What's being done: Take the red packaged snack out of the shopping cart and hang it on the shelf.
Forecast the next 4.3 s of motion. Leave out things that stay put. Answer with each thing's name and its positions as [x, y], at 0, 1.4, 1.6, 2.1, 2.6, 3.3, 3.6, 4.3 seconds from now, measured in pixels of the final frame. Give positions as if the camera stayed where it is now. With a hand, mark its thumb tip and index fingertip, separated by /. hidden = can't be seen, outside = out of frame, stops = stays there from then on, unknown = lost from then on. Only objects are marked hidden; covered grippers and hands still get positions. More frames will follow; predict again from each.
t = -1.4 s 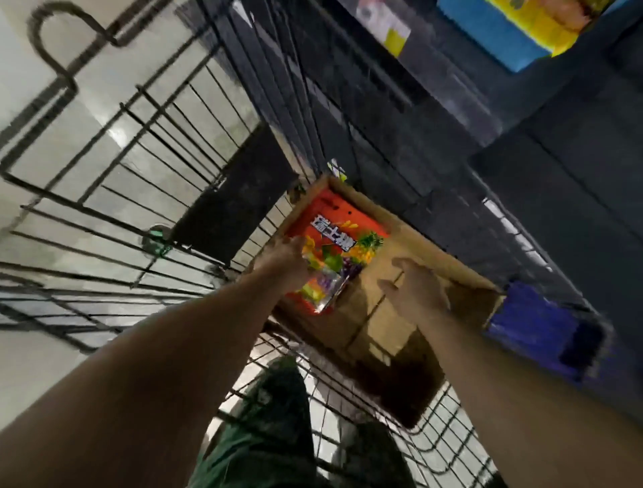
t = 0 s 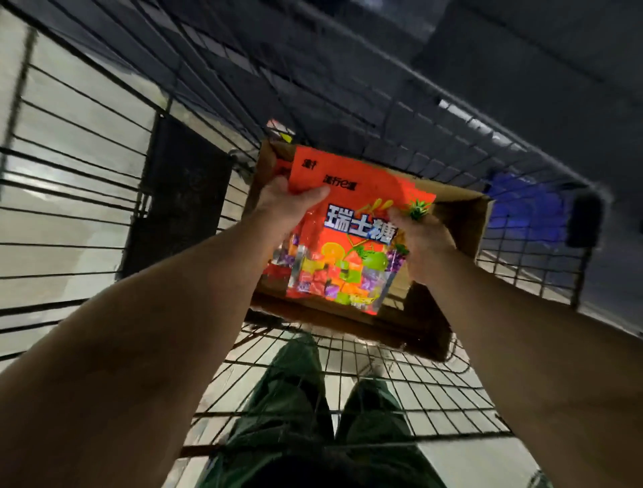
red fruit candy bag: [352, 237] hidden hidden hidden outside outside outside outside
red fruit candy bag: [288, 236] hidden hidden outside outside outside outside outside

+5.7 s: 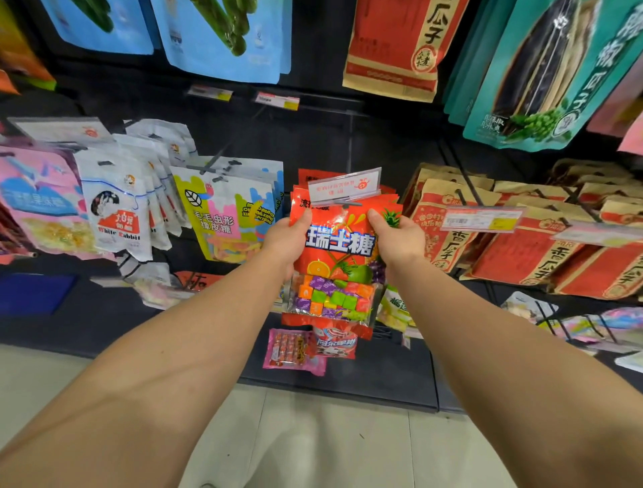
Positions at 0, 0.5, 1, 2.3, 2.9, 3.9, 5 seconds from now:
red fruit candy bag: [338, 262] [339, 234] stops
left hand: [310, 210]/[309, 225] [295, 231]/[275, 233] [133, 284]/[115, 271] outside outside outside outside
right hand: [369, 210]/[377, 219] [356, 239]/[366, 251] [134, 289]/[146, 260] outside outside outside outside

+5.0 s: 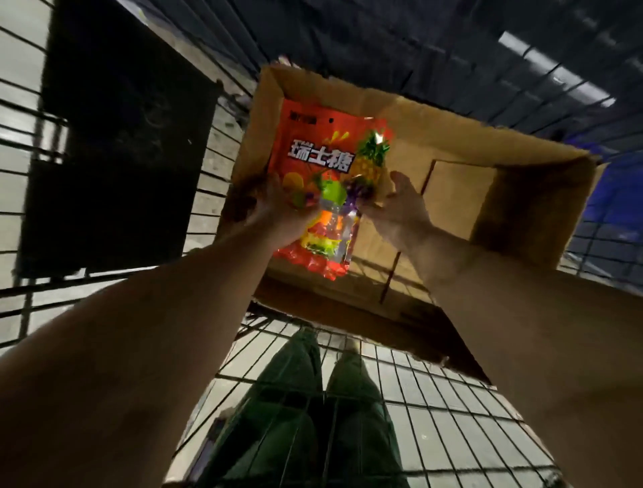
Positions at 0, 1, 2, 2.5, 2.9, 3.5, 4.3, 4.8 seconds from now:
red fruit candy bag: [328, 183] [452, 202] hidden hidden hidden hidden hidden outside
left hand: [331, 200]/[280, 171] [455, 84]/[389, 97] unknown
right hand: [359, 201]/[384, 178] [545, 131]/[511, 162] unknown

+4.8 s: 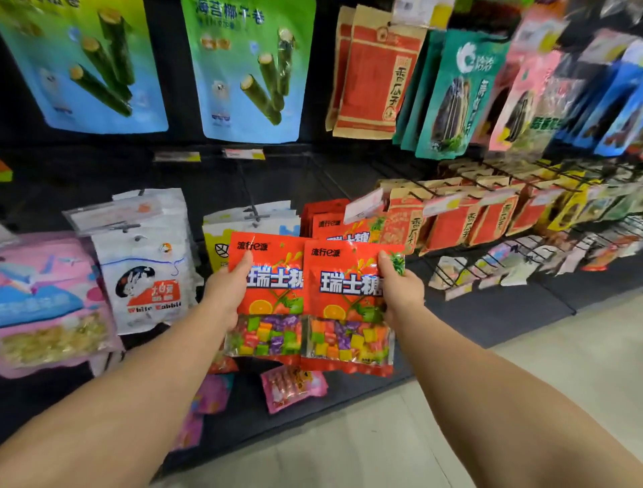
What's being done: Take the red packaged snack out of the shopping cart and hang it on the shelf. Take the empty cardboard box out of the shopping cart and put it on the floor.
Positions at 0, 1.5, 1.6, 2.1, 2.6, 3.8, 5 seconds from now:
red fruit candy bag: [350, 305] [370, 261] [369, 260] [372, 218] hidden hidden hidden
red fruit candy bag: [266, 297] [317, 295] [317, 296] [357, 275] [370, 262] [358, 248] hidden
left hand: [252, 249]/[254, 266] [271, 266]/[270, 278] [271, 268]/[271, 281] [316, 250]/[314, 263] [337, 231]/[331, 250] [165, 341]/[120, 329] unknown
right hand: [377, 246]/[377, 272] [376, 220]/[375, 232] [375, 220]/[373, 233] [375, 218]/[362, 237] [370, 218]/[379, 225] [187, 337]/[173, 301] unknown

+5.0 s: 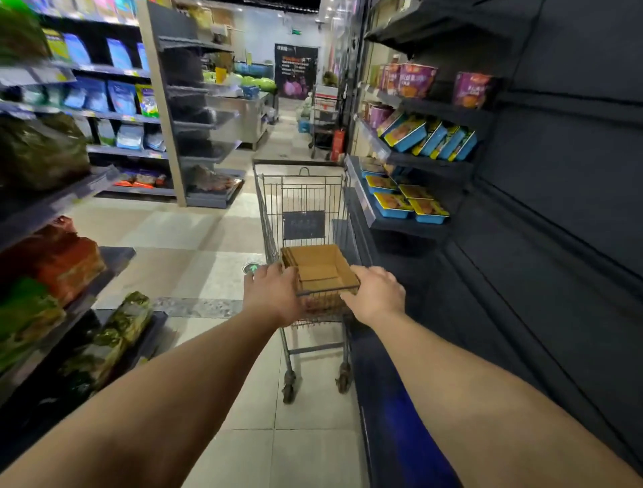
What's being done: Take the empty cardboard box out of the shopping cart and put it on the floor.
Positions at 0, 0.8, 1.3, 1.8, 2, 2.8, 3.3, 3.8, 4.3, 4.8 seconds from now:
open cardboard box: [318, 274] [318, 274] [318, 274] [317, 274] [317, 276] [302, 175] [208, 164] [194, 166] [206, 153] [251, 151]
left hand: [313, 294]/[295, 268] [310, 228]/[301, 218] [312, 244]/[300, 240] [301, 277]/[285, 276] [303, 280]/[287, 280] [282, 182]/[262, 181] [184, 164]/[163, 164] [173, 161]/[156, 163] [187, 146]/[174, 148] [237, 141]/[232, 142]
right hand: [341, 290]/[348, 271] [325, 229]/[333, 221] [336, 243]/[340, 238] [340, 272]/[349, 263] [339, 276]/[351, 268] [325, 180]/[340, 171] [234, 159]/[253, 156] [223, 159]/[233, 158] [224, 145]/[234, 147] [263, 148]/[273, 150]

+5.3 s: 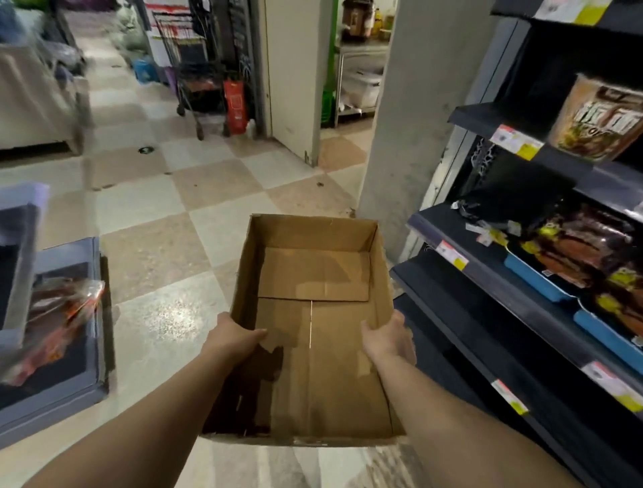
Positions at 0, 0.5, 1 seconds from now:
open cardboard box: [311, 327] [303, 252] [320, 254]
left hand: [267, 330]/[237, 322] [281, 239]/[267, 232] [298, 243]/[294, 230]
right hand: [366, 318]/[394, 311] [335, 261]/[361, 265] [335, 270]/[358, 275]

